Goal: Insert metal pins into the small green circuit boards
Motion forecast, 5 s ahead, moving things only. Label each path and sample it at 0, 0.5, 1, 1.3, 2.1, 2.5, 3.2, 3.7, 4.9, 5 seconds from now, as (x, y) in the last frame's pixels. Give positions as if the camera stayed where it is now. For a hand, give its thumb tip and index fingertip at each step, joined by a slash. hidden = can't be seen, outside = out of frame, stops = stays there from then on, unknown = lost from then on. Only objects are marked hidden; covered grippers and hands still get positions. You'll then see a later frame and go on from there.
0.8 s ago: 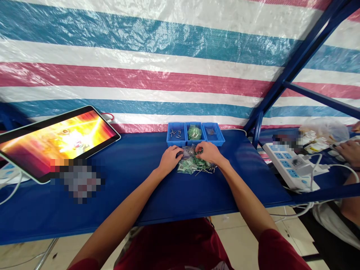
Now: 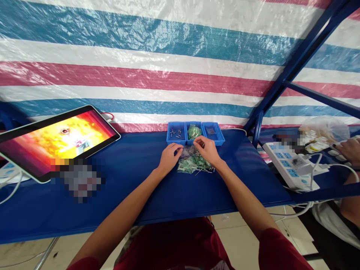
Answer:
right hand: (195, 143)/(194, 145) (191, 146)/(193, 146) (189, 146)/(191, 147) (190, 145)/(190, 149) (189, 145)/(189, 149) (189, 147)/(188, 149) (191, 143)/(189, 146) (189, 146)/(188, 147) stops

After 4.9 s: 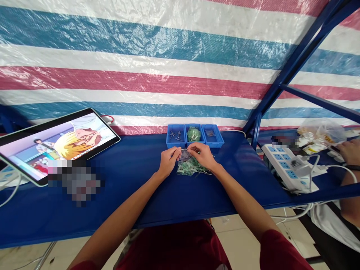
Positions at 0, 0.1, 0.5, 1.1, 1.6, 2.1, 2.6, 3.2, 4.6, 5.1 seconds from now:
thin metal pin: (184, 149) (185, 149) (184, 148) (185, 148) (185, 148) (173, 132) hidden hidden hidden hidden
left hand: (180, 148)/(181, 157) (181, 149)/(182, 155) (181, 149)/(183, 149) (182, 149)/(181, 148) (182, 150)/(182, 153) (174, 133)/(173, 132) (182, 154)/(181, 153) (183, 155)/(181, 156) (182, 151)/(182, 150) (183, 150)/(183, 147)

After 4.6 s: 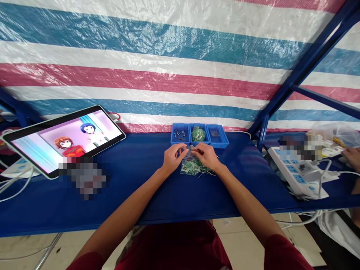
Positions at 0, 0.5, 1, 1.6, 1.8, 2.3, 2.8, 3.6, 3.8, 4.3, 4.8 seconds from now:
small clear plastic bag: (190, 151) (190, 151) (190, 150) (192, 150) (190, 154) (189, 152) (190, 151) (208, 134) (214, 134) stops
left hand: (187, 150)/(186, 149) (188, 150)/(188, 146) (185, 148)/(186, 144) (190, 153)/(192, 150) (188, 151)/(189, 151) (186, 149)/(186, 147) (186, 148)/(185, 148) (182, 144)/(183, 148) (186, 148)/(187, 151) (199, 186)/(201, 155) (196, 174)/(197, 153)
right hand: (191, 151)/(194, 154) (192, 150)/(194, 156) (193, 148)/(193, 153) (193, 148)/(195, 155) (192, 149)/(195, 156) (191, 150)/(192, 153) (195, 148)/(190, 148) (208, 138)/(208, 139) (209, 137)/(210, 134) (206, 180)/(206, 154) (199, 172)/(199, 152)

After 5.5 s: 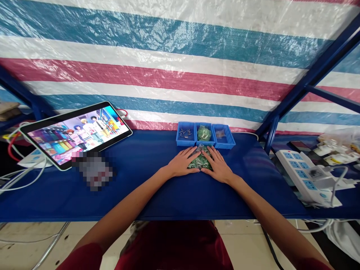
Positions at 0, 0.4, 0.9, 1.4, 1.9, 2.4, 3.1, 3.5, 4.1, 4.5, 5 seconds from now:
left hand: (200, 170)/(201, 151) (200, 169)/(201, 152) (201, 169)/(202, 152) (200, 170)/(201, 151) (200, 169)/(201, 151) (199, 168)/(200, 151) (192, 147)/(194, 146) (190, 149)/(192, 150) stops

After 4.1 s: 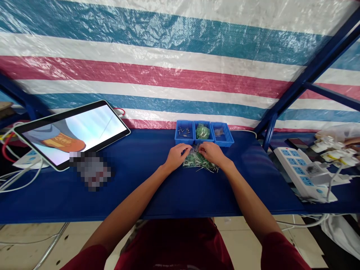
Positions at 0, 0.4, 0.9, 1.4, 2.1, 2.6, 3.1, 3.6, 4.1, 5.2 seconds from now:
thin metal pin: hidden hidden hidden (198, 141) (197, 141) (194, 144) (196, 146) (194, 144) (195, 144) (193, 147)
left hand: (190, 149)/(192, 149) (190, 149)/(192, 149) (190, 148)/(192, 149) (193, 143)/(195, 143) (192, 142)/(193, 142) (191, 145)/(192, 145) (192, 146)/(193, 147) (189, 145)/(191, 144) stops
right hand: (201, 151)/(200, 152) (201, 151)/(203, 152) (202, 148)/(201, 149) (204, 139)/(204, 141) (202, 137)/(203, 140) (198, 145)/(197, 145) (200, 144)/(199, 148) (198, 146)/(197, 145) (200, 144)/(198, 147) (195, 149)/(194, 149)

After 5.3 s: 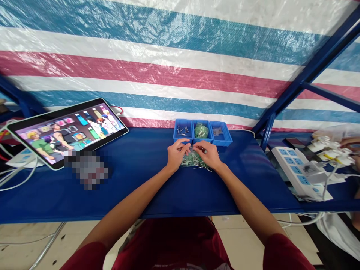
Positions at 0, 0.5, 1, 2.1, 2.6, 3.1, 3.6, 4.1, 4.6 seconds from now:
thin metal pin: (191, 146) (193, 145) (193, 145) (192, 146) (192, 144) (193, 145) (185, 130) hidden hidden
small bagged green circuit board: hidden hidden hidden hidden hidden hidden (186, 158) (186, 160) (188, 151)
left hand: (190, 144)/(190, 142) (190, 144)/(189, 150) (191, 145)/(191, 145) (190, 145)/(190, 144) (190, 145)/(190, 146) (192, 146)/(192, 146) (185, 133)/(185, 130) (188, 155)/(182, 156) (186, 145)/(185, 148)
right hand: (194, 148)/(192, 149) (197, 145)/(195, 145) (196, 146)/(194, 149) (195, 147)/(193, 150) (196, 146)/(193, 147) (196, 146)/(195, 152) stops

